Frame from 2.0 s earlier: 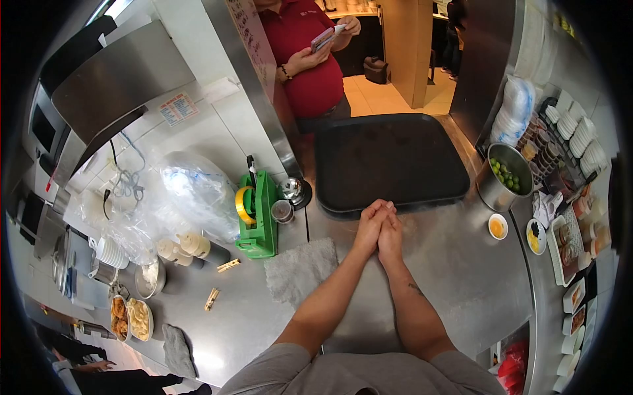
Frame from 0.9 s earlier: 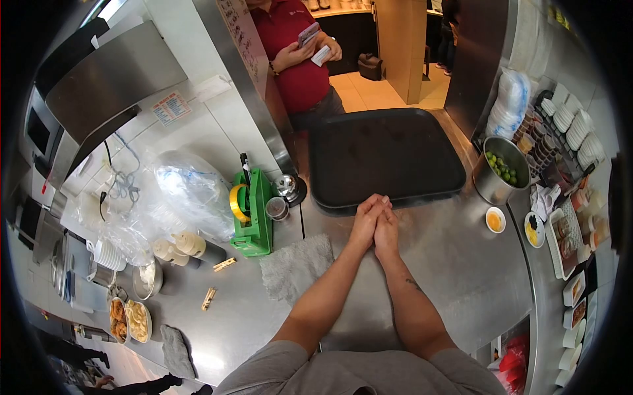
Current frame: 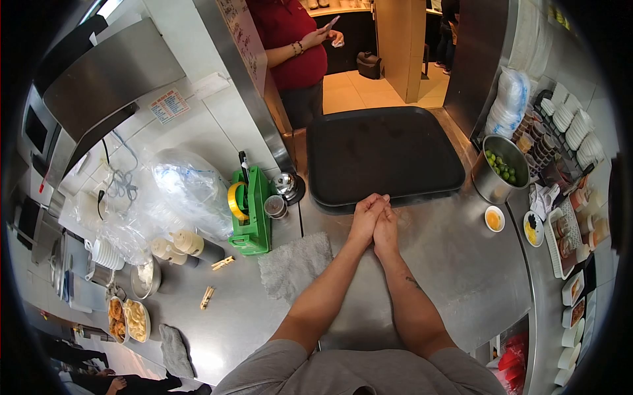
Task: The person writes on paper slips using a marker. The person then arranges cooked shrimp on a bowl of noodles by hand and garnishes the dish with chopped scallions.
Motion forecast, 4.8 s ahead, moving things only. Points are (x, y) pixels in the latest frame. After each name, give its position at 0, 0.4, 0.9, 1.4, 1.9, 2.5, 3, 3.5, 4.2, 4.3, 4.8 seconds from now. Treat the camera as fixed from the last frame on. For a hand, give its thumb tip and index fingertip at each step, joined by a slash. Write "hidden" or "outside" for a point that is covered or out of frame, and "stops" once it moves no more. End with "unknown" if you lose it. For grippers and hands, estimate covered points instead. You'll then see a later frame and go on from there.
round white bowl of shrimp noodles: (117, 319) (117, 319) (117, 319) (117, 319) (117, 319) (117, 319) (117, 319) (115, 319) (132, 349) (141, 357) (257, 390)
square white bowl of crackers: (136, 320) (136, 320) (136, 320) (136, 320) (136, 320) (136, 320) (136, 320) (134, 319) (168, 334) (190, 345) (399, 364)
small folded grey cloth: (176, 351) (176, 351) (176, 351) (176, 351) (176, 351) (176, 351) (156, 325) (162, 317) stops
left hand: (386, 196)/(387, 207) (383, 198)/(385, 208) (382, 198)/(385, 206) (380, 200)/(384, 206) (325, 260)/(313, 245) (270, 366)/(259, 352) (173, 345)/(169, 332) (126, 333)/(129, 330) (141, 372)/(143, 360) (149, 380)/(152, 367) outside/(250, 383)
right hand: (383, 205)/(371, 204) (382, 203)/(371, 200) (380, 205)/(371, 200) (382, 202)/(371, 199) (368, 206)/(365, 217) (381, 248)/(376, 253) (261, 308)/(267, 306) (142, 335)/(148, 333) (180, 354)/(183, 342) (207, 369)/(209, 356) (415, 389)/(413, 378)

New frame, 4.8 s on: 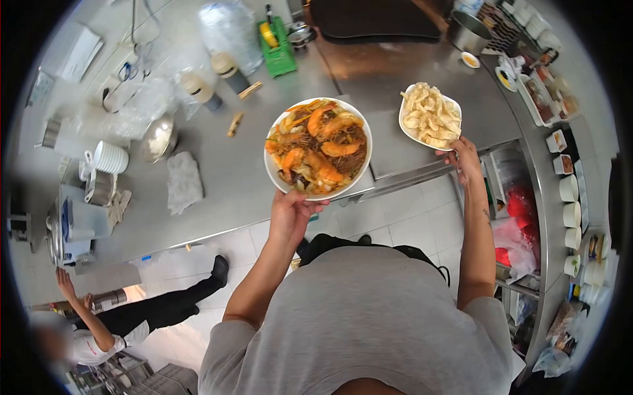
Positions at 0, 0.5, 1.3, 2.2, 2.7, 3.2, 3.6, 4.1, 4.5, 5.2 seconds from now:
round white bowl of shrimp noodles: (318, 148) (417, 95) (430, 88) (436, 98) stops
square white bowl of crackers: (430, 117) (482, 103) (488, 98) stops
large grey cloth: (326, 133) (326, 133) (338, 98) (382, 76) (388, 68) (388, 75) (387, 77) (398, 70) (404, 66) (434, 72)
left hand: (303, 195)/(300, 171) (415, 130)/(408, 116) (350, 74)/(349, 70) (410, 64)/(407, 62) (425, 66)/(440, 69) (426, 73)/(431, 71) (424, 73)/(428, 72) (419, 54)/(417, 49) (418, 55)/(414, 52) (462, 82)/(464, 84)
right hand: (452, 143)/(445, 138) (501, 126)/(495, 123) (457, 109)/(455, 102) (469, 110)/(467, 101) (469, 110)/(467, 101) (468, 111)/(466, 102) (468, 111)/(466, 102) (468, 110)/(466, 101) (468, 110)/(466, 104) (469, 106)/(464, 98)

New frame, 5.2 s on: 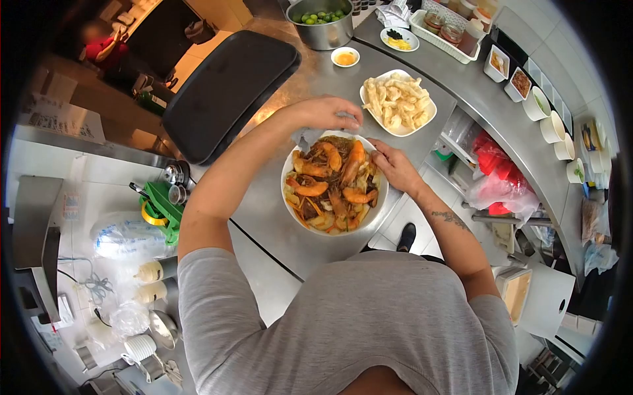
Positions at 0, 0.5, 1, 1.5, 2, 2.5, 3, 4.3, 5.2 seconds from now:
round white bowl of shrimp noodles: (334, 184) (334, 184) (334, 184) (333, 181) (327, 174) (314, 159) (311, 156) stops
large grey cloth: (315, 133) (303, 137) (274, 140) (267, 157) (265, 197) (280, 215) (287, 221) (270, 237) (289, 228)
large cooked shrimp: (352, 164) (352, 164) (352, 164) (352, 164) (352, 164) (352, 164) (334, 164) (322, 167) (323, 169)
left hand: (350, 128)/(355, 125) (325, 136)/(329, 128) (284, 131)/(301, 125) (278, 141)/(290, 135) (268, 175)/(271, 167) (268, 195)/(266, 186) (275, 205)/(273, 198) (308, 181)/(301, 177) (282, 212)/(272, 201)
right hand: (375, 154)/(367, 141) (376, 155)/(367, 141) (377, 156)/(368, 143) (376, 155)/(371, 144) (375, 162)/(376, 140) (356, 173)/(359, 151) (359, 168)/(364, 151) (339, 180)/(347, 172) (337, 182)/(344, 167)

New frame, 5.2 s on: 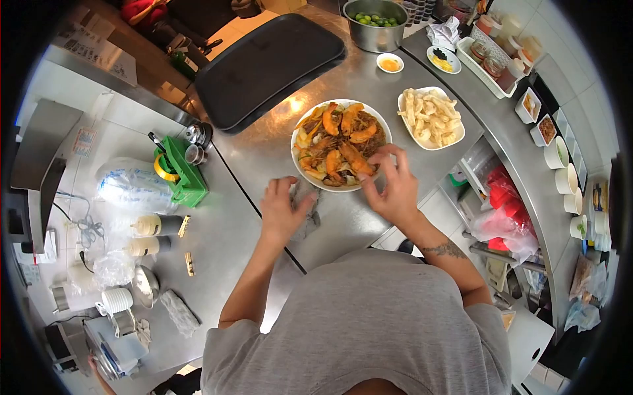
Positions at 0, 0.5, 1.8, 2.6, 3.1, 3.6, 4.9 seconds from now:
round white bowl of shrimp noodles: (341, 145) (341, 145) (341, 146) (340, 141) (337, 135) (337, 135) (343, 128)
square white bowl of crackers: (431, 118) (431, 118) (431, 118) (431, 118) (431, 118) (431, 118) (443, 126)
large grey cloth: (305, 210) (296, 240) (281, 164) (275, 182) (358, 208) (420, 206) (474, 162)
left hand: (301, 193)/(294, 180) (296, 218)/(298, 206) (295, 135)/(294, 139) (265, 162)/(269, 152) (339, 181)/(340, 171) (365, 195)/(366, 190) (352, 168)/(352, 161)
right hand: (365, 175)/(374, 162) (310, 220)/(298, 208) (390, 136)/(389, 123) (387, 135)/(391, 120) (366, 206)/(367, 193) (436, 190)/(435, 195) (472, 137)/(465, 140)

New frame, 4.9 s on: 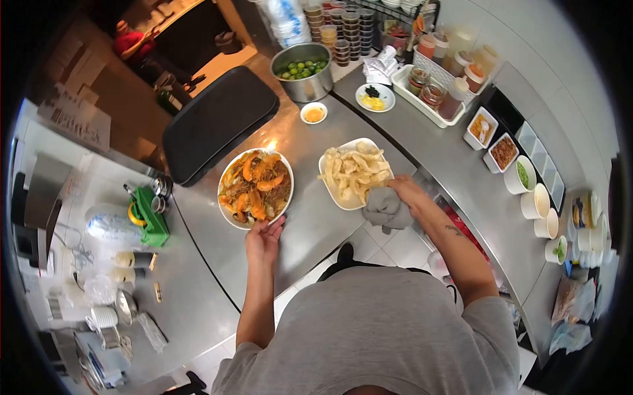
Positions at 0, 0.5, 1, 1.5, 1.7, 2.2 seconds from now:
round white bowl of shrimp noodles: (255, 189) (375, 175) (467, 188) (493, 208) (501, 212) (501, 212)
square white bowl of crackers: (356, 174) (487, 214) (531, 250) (534, 254) stops
large grey cloth: (387, 209) (485, 257) (512, 282) (518, 306) (530, 299) (530, 294)
left hand: (263, 223)/(266, 216) (353, 210)/(358, 197) (451, 209)/(454, 205) (483, 232)/(482, 227) (478, 243)/(474, 243) (528, 181)/(529, 172)
right hand: (388, 182)/(383, 185) (498, 240)/(491, 238) (529, 274)/(521, 272) (534, 297)/(529, 299) (546, 292)/(544, 296) (544, 288)/(542, 292)

